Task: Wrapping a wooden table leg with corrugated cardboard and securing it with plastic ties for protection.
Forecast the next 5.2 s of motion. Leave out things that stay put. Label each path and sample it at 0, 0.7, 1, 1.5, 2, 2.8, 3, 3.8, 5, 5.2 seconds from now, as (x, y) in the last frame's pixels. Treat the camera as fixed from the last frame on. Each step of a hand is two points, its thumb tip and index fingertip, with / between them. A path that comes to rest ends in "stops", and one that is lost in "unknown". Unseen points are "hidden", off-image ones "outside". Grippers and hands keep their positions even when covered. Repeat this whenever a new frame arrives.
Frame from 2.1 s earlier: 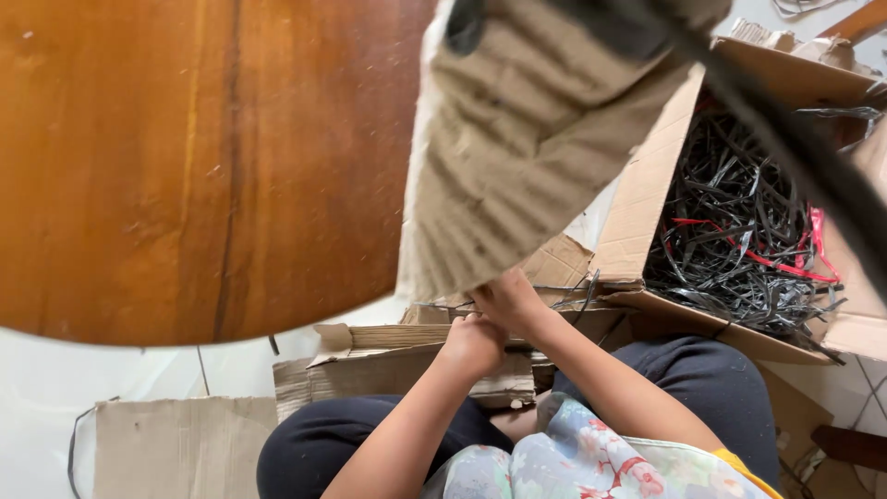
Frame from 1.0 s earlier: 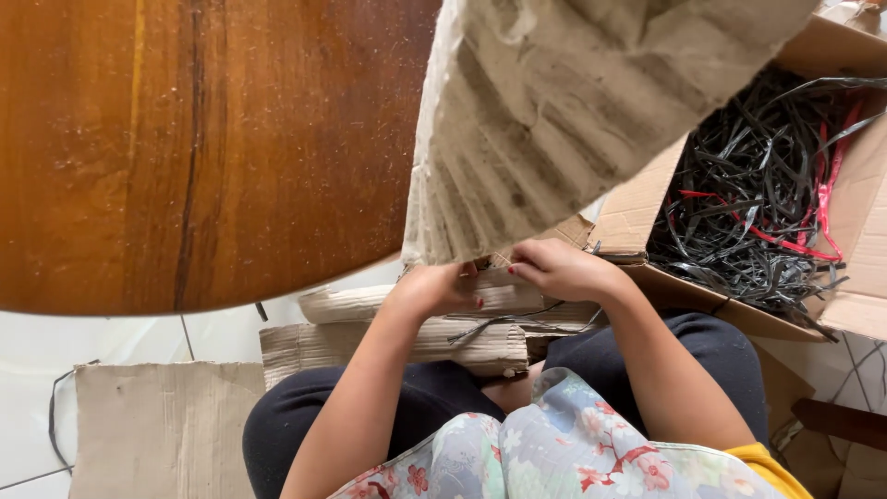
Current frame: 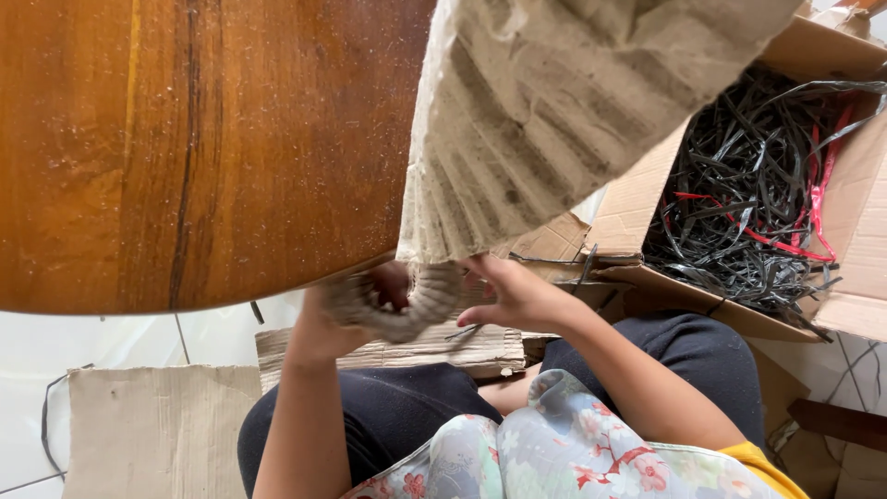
corrugated cardboard strip: (416, 305) (443, 307) (515, 247) (483, 244) (469, 248) (473, 234) (469, 245) (459, 253) (485, 224) (489, 222)
black plastic tie: hidden hidden hidden hidden (510, 252) (528, 220) (525, 211) (520, 192) (513, 258) (520, 240)
left hand: (418, 333)/(411, 294) (461, 297)/(443, 291) (485, 279)/(467, 269) (460, 255)/(461, 239) (465, 237)/(457, 211) (469, 242)/(452, 219) (465, 229)/(458, 219) (456, 213)/(441, 195) (483, 233)/(480, 224) (487, 235)/(486, 223)
right hand: (469, 321)/(455, 259) (501, 269)/(486, 253) (505, 263)/(501, 255) (502, 271)/(509, 259) (531, 263)/(534, 263) (497, 233)/(525, 189) (469, 214)/(506, 166) (487, 192)/(491, 176) (529, 234)/(512, 228) (522, 253)/(501, 254)

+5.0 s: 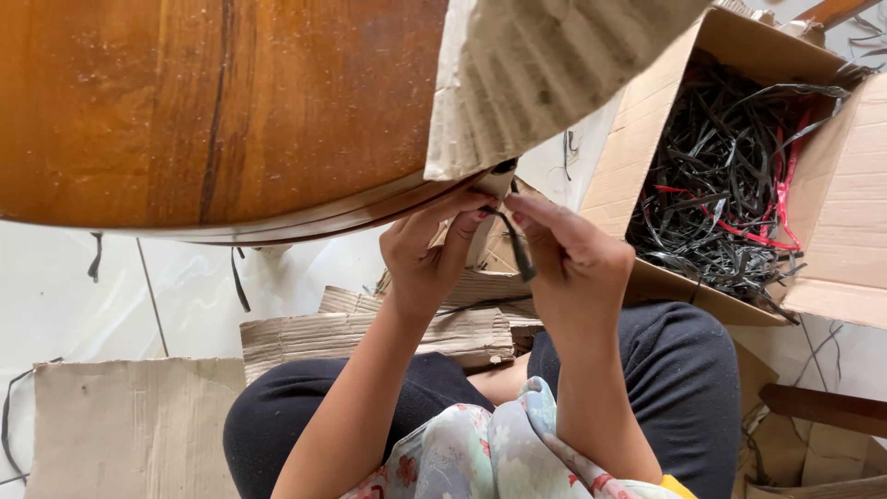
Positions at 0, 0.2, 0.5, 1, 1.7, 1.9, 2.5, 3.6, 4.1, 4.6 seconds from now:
corrugated cardboard strip: (488, 191) (494, 185) (500, 177) (480, 189) stops
black plastic tie: (510, 233) (517, 214) (528, 222) (494, 224) (506, 206) (512, 208) (495, 203) (489, 221) (463, 216) (491, 232)
left hand: (481, 210)/(478, 200) (485, 209)/(485, 196) (489, 210)/(513, 206) (490, 211)/(512, 208) (496, 243)/(517, 253) (489, 249)/(506, 259) (471, 228)/(490, 230) (440, 214)/(437, 231) (411, 219)/(415, 223) (401, 220)/(403, 207)
right hand: (525, 210)/(510, 203) (518, 228)/(499, 228) (508, 243)/(486, 246) (511, 218)/(517, 204) (507, 213)/(496, 207) (513, 209)/(509, 202) (515, 208)/(521, 195) (530, 260)/(497, 264) (521, 215)/(514, 218) (542, 193)/(532, 196)

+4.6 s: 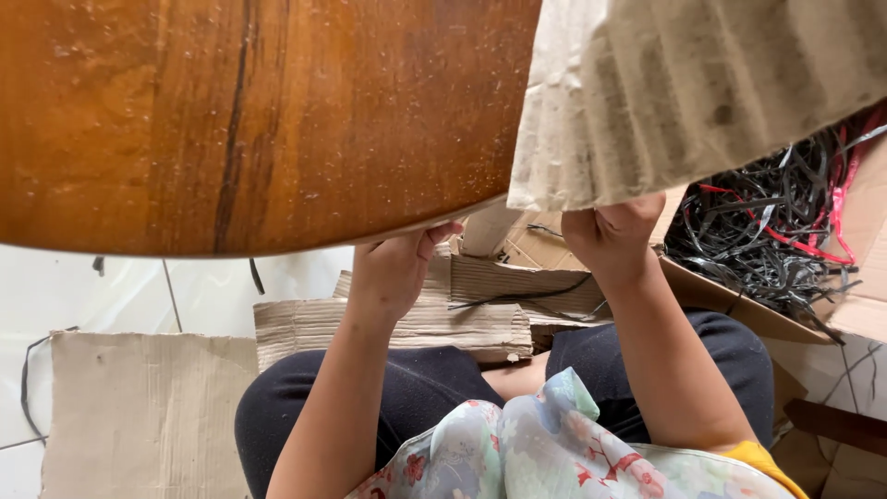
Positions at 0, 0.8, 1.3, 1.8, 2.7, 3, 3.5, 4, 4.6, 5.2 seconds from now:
black plastic tie: (530, 230) (572, 257) (571, 210) (565, 203) (534, 210) (544, 195) (558, 194) (536, 204) stops
left hand: (430, 209)/(434, 195) (521, 196)/(532, 212) (531, 192)/(508, 222) (537, 196)/(556, 192) (535, 213)/(560, 191) (530, 203)/(553, 187) (523, 212)/(545, 183) (525, 213)/(549, 182) (520, 206)/(538, 181) (523, 199)/(512, 172)
right hand: (584, 187)/(574, 190) (571, 198)/(565, 200) (570, 188)/(569, 212) (558, 246)/(538, 253) (562, 204)/(562, 198) (589, 182)/(584, 193) (614, 228)/(642, 207) (577, 199)/(574, 205) (581, 209)/(572, 198) (575, 191)/(550, 208)

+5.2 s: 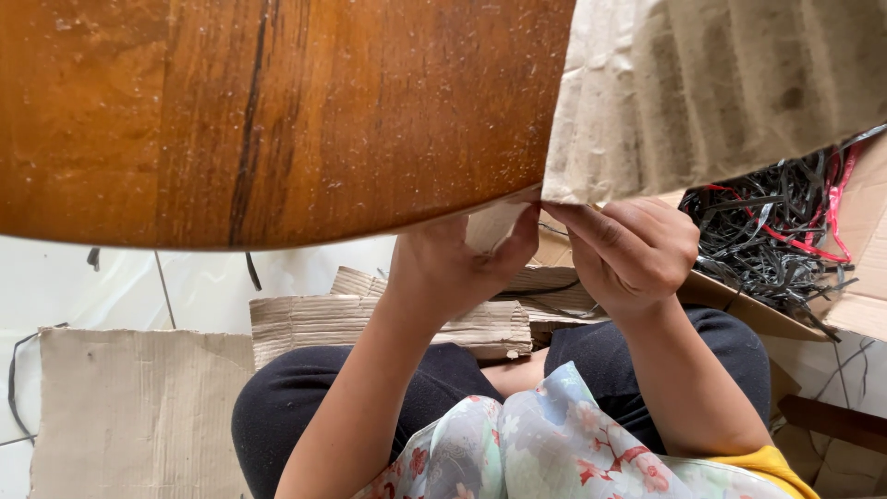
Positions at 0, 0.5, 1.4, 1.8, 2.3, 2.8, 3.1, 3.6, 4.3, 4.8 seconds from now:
black plastic tie: (538, 204) hidden hidden (535, 207) (562, 200) (592, 193) stops
black plastic tie: (527, 291) (527, 291) (527, 291) (527, 291) (527, 291) (527, 291) (527, 291) (480, 297) (485, 265) (474, 259)
left hand: (524, 199)/(515, 172) (507, 225)/(477, 251) (536, 211)/(515, 173) (542, 215)/(488, 234) (508, 200)/(466, 187) (479, 257)/(470, 241) (471, 307)/(460, 274) (465, 290)/(456, 270) (462, 283)/(458, 284) (439, 265)/(438, 270)
right hand: (577, 191)/(552, 208) (571, 200)/(567, 232) (535, 208)/(560, 244) (542, 213)/(568, 258) (600, 210)/(607, 236) (598, 238)/(602, 234) (546, 279)/(546, 268) (493, 303)/(494, 289) (492, 276)/(490, 269) (513, 271)/(510, 263)

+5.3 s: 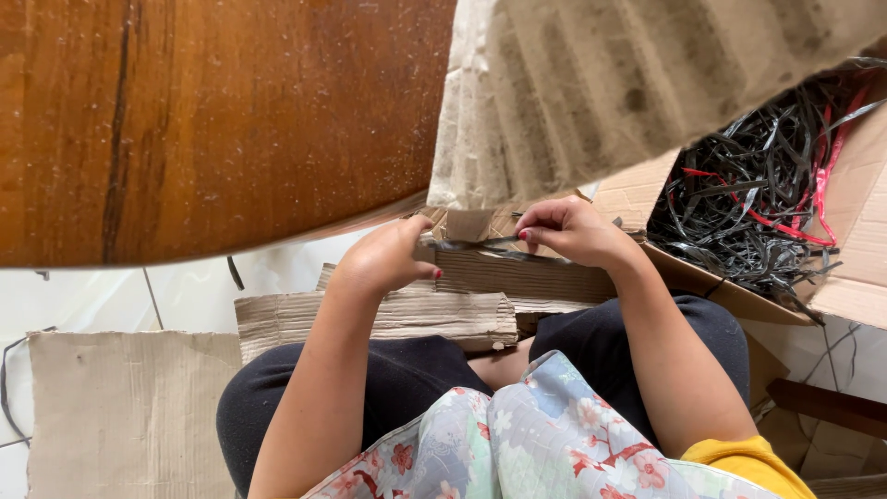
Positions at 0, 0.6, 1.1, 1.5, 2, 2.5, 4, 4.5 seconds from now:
black plastic tie: (478, 245) (491, 262) (589, 161) (577, 185) (537, 181) (497, 178) (492, 231) (491, 225)
thin black plastic strand: hidden hidden (484, 275) (462, 295) (460, 326) stops
left hand: (436, 278)/(429, 226) (509, 291)/(466, 276) (462, 304)/(460, 297) (459, 318)/(441, 287) (439, 194)/(417, 191) (403, 217)/(395, 220) (485, 238)/(488, 232) (477, 225)/(482, 222)
right hand: (523, 234)/(516, 239) (506, 258)/(507, 264) (587, 171)/(581, 178) (566, 159)/(565, 168) (534, 163)/(542, 184) (512, 183)/(513, 183) (491, 242)/(492, 247) (492, 240)/(485, 241)

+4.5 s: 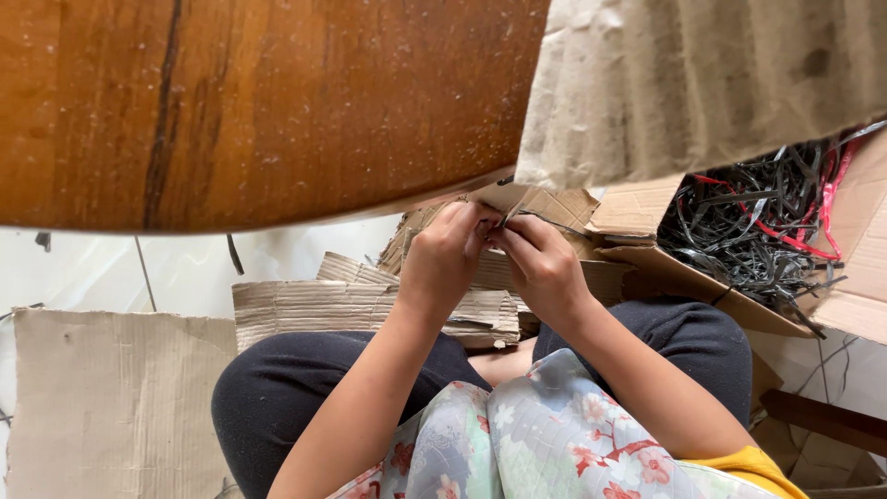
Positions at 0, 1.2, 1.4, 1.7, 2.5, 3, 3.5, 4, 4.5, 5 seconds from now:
black plastic tie: (502, 222) (488, 222) (479, 245) (478, 220) (501, 225) (497, 229) (490, 221) (481, 219) (484, 237) (480, 231)
left hand: (488, 220)/(494, 218) (444, 222)/(462, 242) (446, 231)/(464, 249) (461, 224)/(474, 232) (498, 233)/(495, 227) (486, 225)/(494, 235) (487, 223)/(493, 234) (461, 217)/(462, 229) (483, 239)/(459, 226) (469, 232)/(439, 226)
right hand: (502, 237)/(495, 237) (521, 232)/(517, 232) (521, 210)/(525, 215) (509, 191)/(522, 200) (510, 252)/(510, 249) (492, 251)/(512, 211) (498, 228)/(499, 222) (497, 219)/(478, 224) stops

